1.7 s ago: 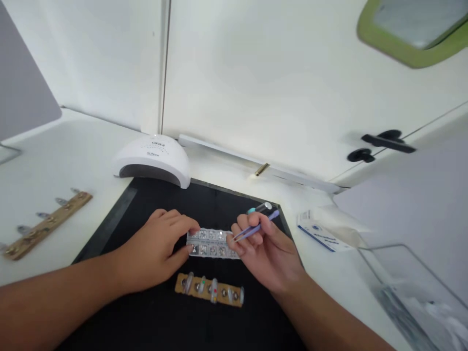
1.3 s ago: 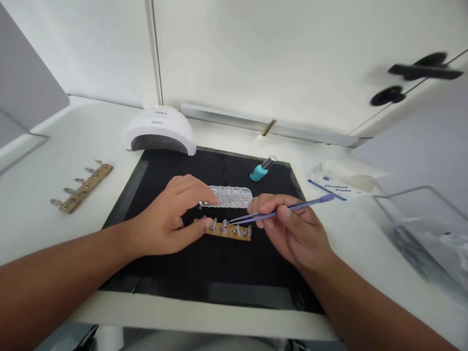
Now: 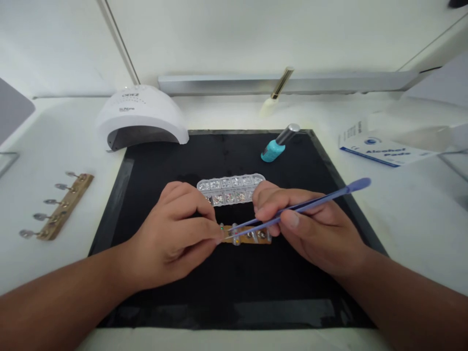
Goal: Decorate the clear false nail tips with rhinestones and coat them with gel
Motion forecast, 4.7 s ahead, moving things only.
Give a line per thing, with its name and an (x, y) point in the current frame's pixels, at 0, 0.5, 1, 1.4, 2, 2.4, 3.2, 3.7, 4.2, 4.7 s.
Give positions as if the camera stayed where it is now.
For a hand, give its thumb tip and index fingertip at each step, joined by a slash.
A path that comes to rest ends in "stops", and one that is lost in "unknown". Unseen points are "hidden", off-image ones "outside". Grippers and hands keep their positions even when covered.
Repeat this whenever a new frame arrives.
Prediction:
purple tweezers: (300, 209) (308, 281) (277, 273) (274, 273) (268, 273) (313, 287) (304, 243) (305, 241) (308, 222) (314, 205)
left hand: (214, 227)/(221, 237) (214, 234)/(214, 236) (214, 238)/(217, 241) (216, 238)/(217, 241) (215, 239)/(216, 242) (199, 227)/(209, 219) (201, 238)/(220, 239) stops
right hand: (286, 214)/(258, 220) (300, 308)/(273, 289) (282, 316)/(262, 294) (279, 312)/(263, 296) (275, 296)/(265, 290) (289, 295)/(264, 270) (279, 256)/(256, 247) (278, 254)/(255, 245) (292, 236)/(266, 231) (302, 214)/(278, 206)

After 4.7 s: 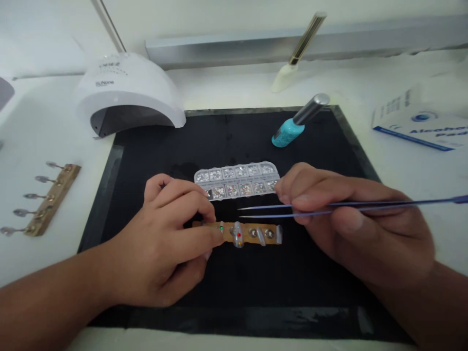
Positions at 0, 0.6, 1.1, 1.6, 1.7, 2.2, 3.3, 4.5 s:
purple tweezers: (355, 208) (365, 192) (367, 193) (367, 193) (367, 193) (366, 193) (366, 191) (344, 174)
left hand: (199, 238)/(220, 241) (198, 238)/(217, 243) (205, 231)/(225, 239) (211, 232)/(222, 239) (210, 233)/(221, 241) (211, 235)/(223, 240) (198, 229)/(206, 233) (201, 179)/(205, 180)
right hand: (332, 219)/(296, 206) (339, 197)/(307, 194) (340, 196)/(303, 193) (341, 199)/(302, 194) (341, 200)/(302, 195) (340, 198)/(304, 196) (343, 197)/(306, 194) (261, 190)/(255, 200)

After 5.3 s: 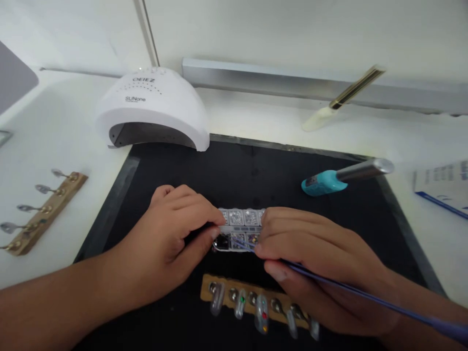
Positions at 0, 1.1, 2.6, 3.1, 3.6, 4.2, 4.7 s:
purple tweezers: (347, 289) (334, 282) (274, 300) hidden hidden outside outside
left hand: (210, 223)/(224, 227) (211, 222)/(225, 228) (211, 222)/(223, 228) (208, 225)/(216, 219) (197, 304)/(228, 290) (204, 284)/(236, 279) (203, 283)/(235, 277)
right hand: (271, 255)/(260, 261) (262, 255)/(256, 258) (296, 328)/(282, 334) unknown

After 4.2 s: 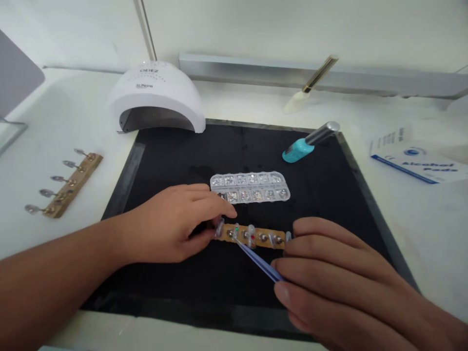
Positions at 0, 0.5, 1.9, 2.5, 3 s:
purple tweezers: (278, 279) (276, 277) (276, 278) (270, 271) (270, 271)
left hand: (212, 228)/(236, 218) (211, 227)/(235, 218) (221, 246)/(235, 227) (219, 244)/(231, 243) (218, 243)/(231, 244)
right hand: (296, 280)/(281, 296) (295, 281)/(279, 291) (294, 280)/(278, 293) (287, 278)/(270, 288) (285, 278)/(270, 289)

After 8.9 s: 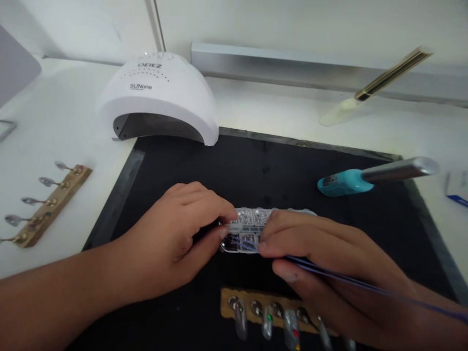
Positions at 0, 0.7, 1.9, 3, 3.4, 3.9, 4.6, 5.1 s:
left hand: (221, 225)/(236, 226) (222, 225)/(236, 226) (217, 225)/(226, 226) (206, 319)/outside (205, 321)/(225, 349) (205, 319)/(235, 347) (207, 321)/(235, 345) (206, 262)/(216, 277)

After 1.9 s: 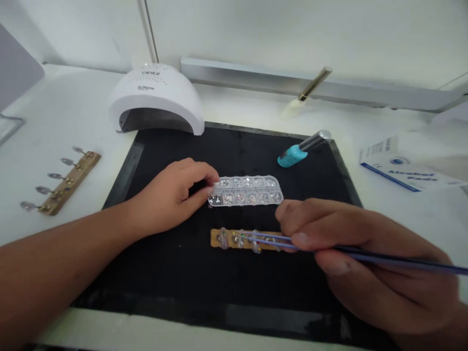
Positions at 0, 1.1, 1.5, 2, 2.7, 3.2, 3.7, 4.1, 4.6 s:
purple tweezers: (355, 254) (332, 265) (331, 265) (332, 266) (338, 247) (353, 239) (358, 197) (301, 194) (294, 182)
left hand: (209, 185)/(216, 187) (205, 235)/(220, 249) (205, 237)/(218, 250) (204, 237)/(224, 248) (206, 240)/(224, 250) (203, 204)/(211, 207) (203, 198)/(224, 202) (205, 194)/(227, 191) (204, 192)/(226, 184)
right hand: (317, 264)/(296, 259) (280, 258)/(270, 258) (281, 261)/(271, 261) (277, 259)/(268, 259) (310, 250)/(285, 243) (319, 239)/(301, 230) (329, 210)/(308, 200) (260, 201)/(252, 201) (252, 187)/(246, 189)

